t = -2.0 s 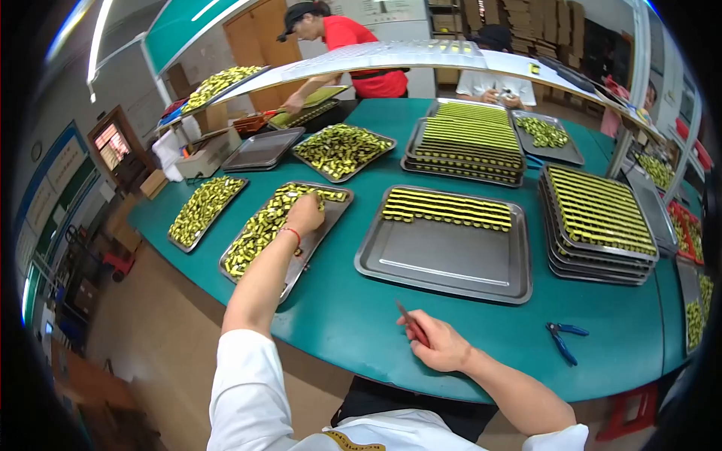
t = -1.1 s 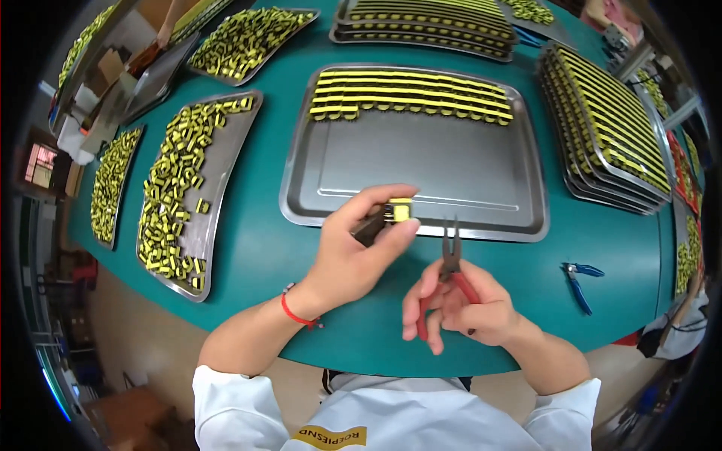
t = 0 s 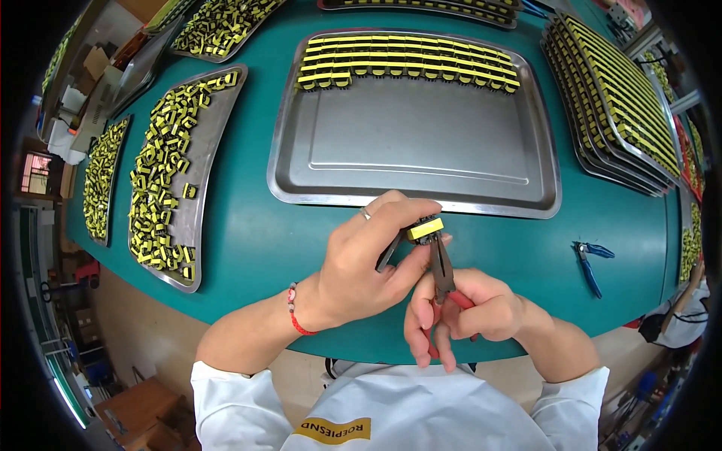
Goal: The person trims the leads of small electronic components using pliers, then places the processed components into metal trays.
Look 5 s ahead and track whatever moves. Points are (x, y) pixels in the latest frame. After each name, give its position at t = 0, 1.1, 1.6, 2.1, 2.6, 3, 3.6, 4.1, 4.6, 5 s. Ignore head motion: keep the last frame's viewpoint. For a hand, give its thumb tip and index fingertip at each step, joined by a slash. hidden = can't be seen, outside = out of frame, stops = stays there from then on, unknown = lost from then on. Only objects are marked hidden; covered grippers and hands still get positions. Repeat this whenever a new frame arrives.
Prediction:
red-handled needle-nose pliers: (444, 289) (441, 283) (438, 279) (438, 274) (430, 271) (475, 256) (472, 262) (467, 264) (467, 251) (466, 251)
dark square metal plate: (389, 250) (383, 235) (385, 233) (381, 232) (377, 227) (394, 244) (397, 246) (408, 252) (414, 239) (406, 239)
small yellow and black transformer: (425, 230) (420, 219) (420, 218) (416, 214) (411, 209) (429, 229) (421, 249) (418, 252) (421, 247) (422, 236)
left hand: (423, 239)/(436, 207) (427, 232)/(427, 200) (419, 229)/(428, 201) (417, 226)/(425, 201) (421, 221)/(420, 198) (448, 239)/(438, 217) (345, 199)/(449, 184) (389, 213)/(460, 200) (396, 190)/(459, 194) (391, 178)/(448, 188)
right hand: (462, 334)/(430, 322) (461, 327)/(424, 322) (454, 329)/(417, 314) (456, 321)/(430, 311) (444, 322)/(422, 312) (425, 256)/(453, 230) (418, 272)/(429, 230) (419, 273)/(429, 237) (422, 264)/(436, 231) (437, 250)/(433, 224)

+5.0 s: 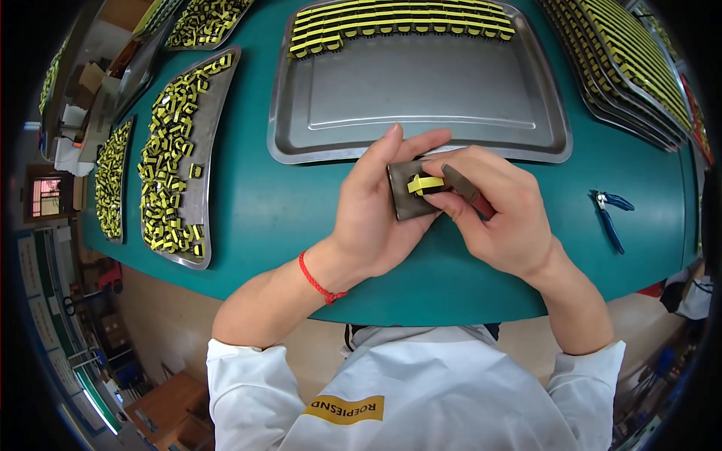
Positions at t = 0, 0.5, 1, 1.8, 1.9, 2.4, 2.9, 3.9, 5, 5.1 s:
red-handled needle-nose pliers: (474, 196) (460, 201) (510, 166) (478, 207) (481, 209) (489, 206) (487, 210) (485, 214) (508, 253) (508, 254)
dark square metal plate: (411, 189) (415, 196) (404, 180) (389, 204) (392, 211) (394, 216) (393, 210) (425, 202) (392, 191) (393, 192)
small yellow and black transformer: (425, 184) (417, 188) (413, 193) (403, 201) (406, 208) (412, 214) (408, 212) hidden (465, 199) (466, 200)
left hand: (387, 126)/(450, 135) (397, 135)/(443, 141) (437, 164)/(432, 123) (427, 186)/(434, 128) (430, 190)/(436, 128) (439, 196)/(427, 105) (435, 194)/(429, 109) (458, 220)/(451, 113) (443, 181)/(458, 177) (442, 183)/(456, 179)
right hand: (444, 198)/(435, 169) (458, 201)/(435, 175) (473, 167)/(458, 146) (433, 223)/(436, 186) (433, 227)/(435, 180) (438, 230)/(437, 172) (431, 235)/(434, 186) (436, 226)/(437, 182) (441, 217)/(480, 195) (441, 218)/(481, 196)

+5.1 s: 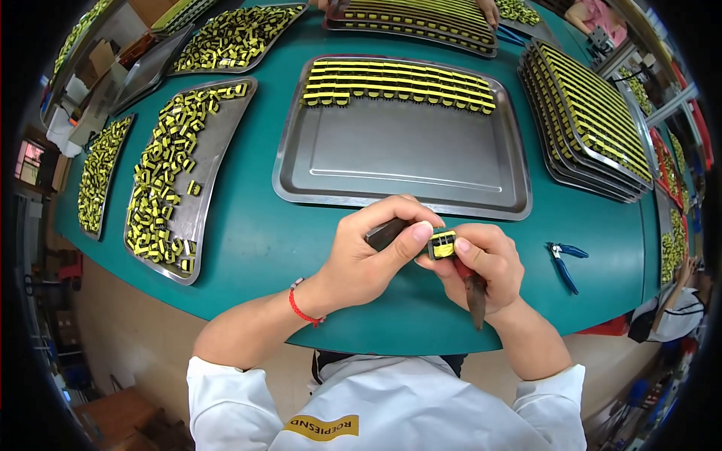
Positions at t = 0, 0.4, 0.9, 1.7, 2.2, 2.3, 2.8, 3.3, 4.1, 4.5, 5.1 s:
red-handled needle-nose pliers: (474, 286) (473, 286) (449, 274) (433, 277) (427, 270) (426, 272) (429, 274) (428, 273) (427, 265) (458, 272) (461, 278)
dark square metal plate: (386, 235) (384, 233) (371, 235) (385, 264) (383, 249) (382, 248) (385, 254) (377, 249) (377, 232) (381, 246) (388, 255)
small yellow and black transformer: (442, 245) (440, 245) (412, 206) (420, 225) (413, 217) (412, 215) (414, 221) (411, 218) (408, 209) (421, 238) (425, 246)
left hand: (426, 230)/(436, 228) (425, 238)/(432, 227) (414, 221)/(418, 182) (401, 228)/(427, 203) (406, 222)/(421, 201) (405, 222)/(421, 200) (407, 224)/(423, 199) (404, 225)/(419, 200) (410, 219)/(415, 197) (434, 251)/(428, 222) (438, 266)/(435, 222)
right hand: (420, 259)/(455, 241) (418, 262)/(455, 246) (449, 299)/(427, 278) (433, 312)/(414, 300) (432, 310)/(410, 296) (431, 312)/(408, 298) (433, 313)/(415, 303) (439, 313)/(407, 302) (434, 306)/(411, 290) (416, 269)/(444, 245) (422, 263)/(448, 251)

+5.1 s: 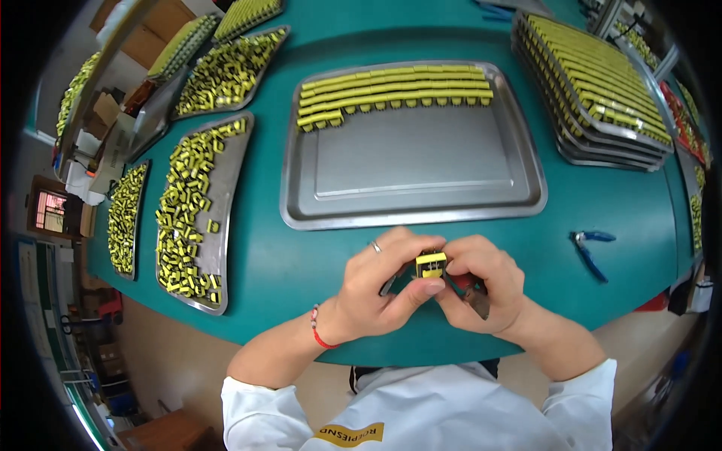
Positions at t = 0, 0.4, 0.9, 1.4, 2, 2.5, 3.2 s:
red-handled needle-nose pliers: (472, 293) (471, 262) (473, 254) (476, 268) (471, 270) (471, 273) (468, 266)
dark square metal plate: (394, 280) (410, 270) (402, 252) (375, 256) (385, 263) stops
small yellow and black transformer: (431, 265) (440, 256) (446, 237) (439, 250) (437, 250) stops
left hand: (444, 285)/(439, 241) (440, 265)/(447, 231) (430, 245)/(441, 225) (413, 250)/(411, 232) (425, 257)/(422, 249) stops
right hand: (434, 280)/(453, 269) (435, 264)/(457, 249) (441, 257)/(454, 228) (437, 264)/(449, 242) (440, 261)/(445, 247) (437, 264)/(440, 252) (436, 267)/(442, 244)

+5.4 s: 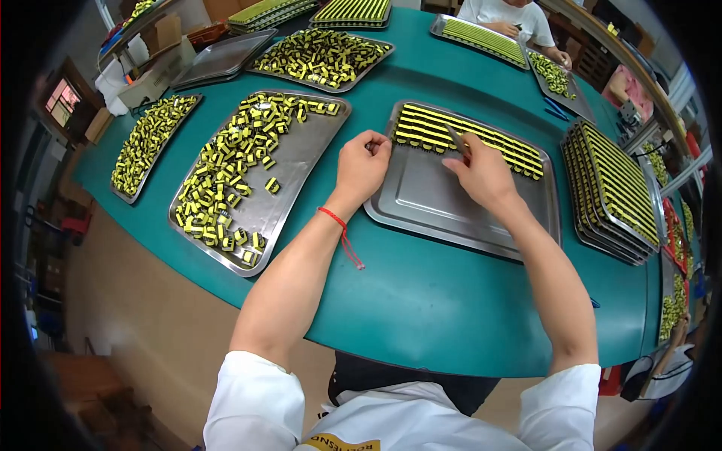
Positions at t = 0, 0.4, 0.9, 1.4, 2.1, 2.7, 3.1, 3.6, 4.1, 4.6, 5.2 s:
red-handled needle-nose pliers: (464, 149) (467, 294) (450, 301) (485, 282) (485, 308) (490, 307) (485, 305) (476, 307) (479, 302) (479, 308) (474, 307)
dark square metal plate: (370, 147) hidden hidden hidden (446, 265) (465, 268) (465, 270) (448, 275) (447, 266) stops
small yellow and black transformer: (272, 186) (272, 186) (359, 178) (474, 174) (478, 262) (484, 251) (485, 255) (477, 262) (475, 259) stops
left hand: (388, 143)/(387, 145) (365, 130)/(366, 134) (274, 181)/(257, 180) (479, 178)/(474, 169) (468, 274)/(479, 250) (470, 244)/(488, 249) (473, 249)/(490, 252) (463, 266)/(487, 244) (462, 266)/(481, 246) (465, 266)/(473, 244) (464, 269)/(472, 248)
right hand: (450, 160)/(460, 149) (447, 311)/(447, 285) (453, 308)/(447, 284) (474, 299)/(468, 281) (495, 342)/(469, 323) (506, 341)/(475, 325) (495, 342)/(477, 323) (480, 335)/(464, 323) (482, 334)/(468, 322) (490, 337)/(468, 328) (480, 337)/(465, 324)

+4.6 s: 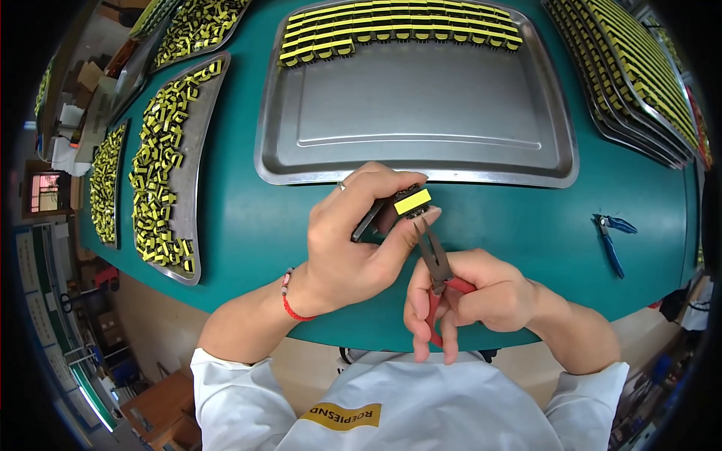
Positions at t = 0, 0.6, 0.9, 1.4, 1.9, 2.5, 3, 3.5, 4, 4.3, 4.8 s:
red-handled needle-nose pliers: (441, 276) (439, 271) (439, 270) (489, 241) (487, 259) (475, 263) (466, 255) (464, 233) (459, 223) (459, 222) (535, 210)
dark square metal plate: (369, 221) (374, 225) (374, 220) (383, 225) (377, 210) (409, 223) (406, 224) (404, 224) (409, 222) (410, 223) (377, 231)
small yellow and black transformer: (412, 202) (414, 206) (417, 205) (422, 210) (431, 236) (423, 241) (425, 236) (420, 221) (420, 217) (420, 217) (397, 242)
left hand: (413, 212)/(414, 179) (416, 214)/(413, 185) (415, 216)/(418, 183) (441, 220)/(431, 197) (320, 154)/(422, 145) (368, 218)/(466, 197) (394, 200)/(458, 189) (386, 155)/(464, 183) (390, 162)/(451, 183) (388, 160)/(448, 183) (421, 231)/(431, 186)
right hand: (462, 319)/(422, 314) (452, 314)/(422, 303) (453, 312)/(423, 301) (440, 257)/(446, 225) (425, 257)/(443, 214) (424, 260)/(433, 220) (421, 254)/(428, 218) (438, 236)/(431, 208) (433, 229)/(429, 201) (434, 230)/(425, 197) (491, 206)/(488, 189)

